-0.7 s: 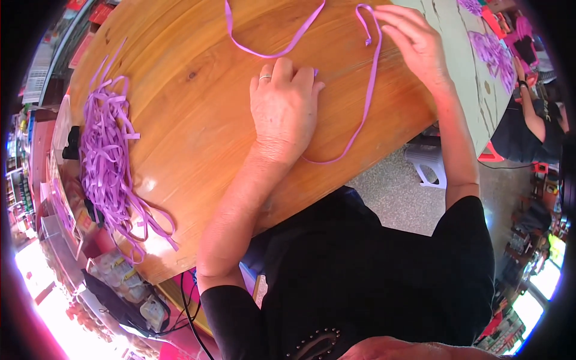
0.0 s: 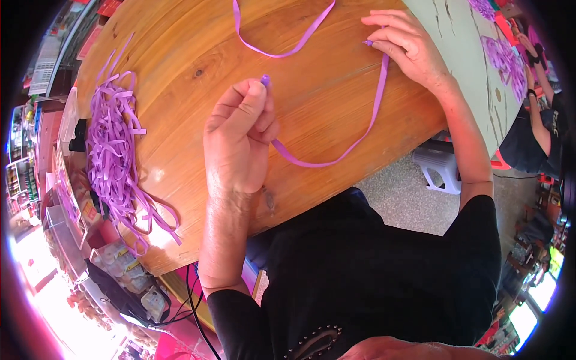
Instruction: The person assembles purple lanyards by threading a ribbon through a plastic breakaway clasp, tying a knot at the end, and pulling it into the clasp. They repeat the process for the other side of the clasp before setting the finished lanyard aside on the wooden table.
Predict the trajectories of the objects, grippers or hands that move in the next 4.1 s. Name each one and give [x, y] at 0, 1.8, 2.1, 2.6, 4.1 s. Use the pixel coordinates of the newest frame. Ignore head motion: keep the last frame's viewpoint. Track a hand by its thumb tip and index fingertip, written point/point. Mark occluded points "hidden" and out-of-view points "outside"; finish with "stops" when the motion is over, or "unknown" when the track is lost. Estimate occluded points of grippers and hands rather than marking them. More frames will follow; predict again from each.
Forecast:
purple ribbon lanyard with plastic clasp: [347, 153] [308, 186] [305, 190] [302, 189] [298, 196]
left hand: [255, 85]/[265, 80] [235, 138]/[225, 111] [232, 142]/[221, 121] [226, 142]/[224, 123] [246, 145]/[238, 148]
right hand: [378, 38]/[370, 31] [251, 132]/[242, 123] [254, 126]/[234, 115] [263, 121]/[237, 116] [260, 149]/[257, 138]

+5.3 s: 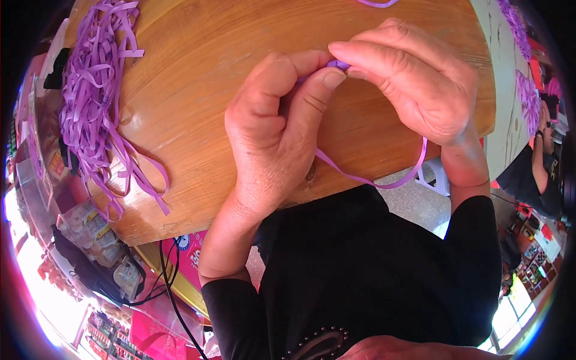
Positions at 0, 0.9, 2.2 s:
purple ribbon lanyard with plastic clasp: [383, 186] [375, 178] [382, 6]
left hand: [334, 76]/[329, 59] [329, 97]/[335, 79] [297, 48]/[289, 31]
right hand: [355, 76]/[342, 38] [356, 99]/[360, 82] unknown

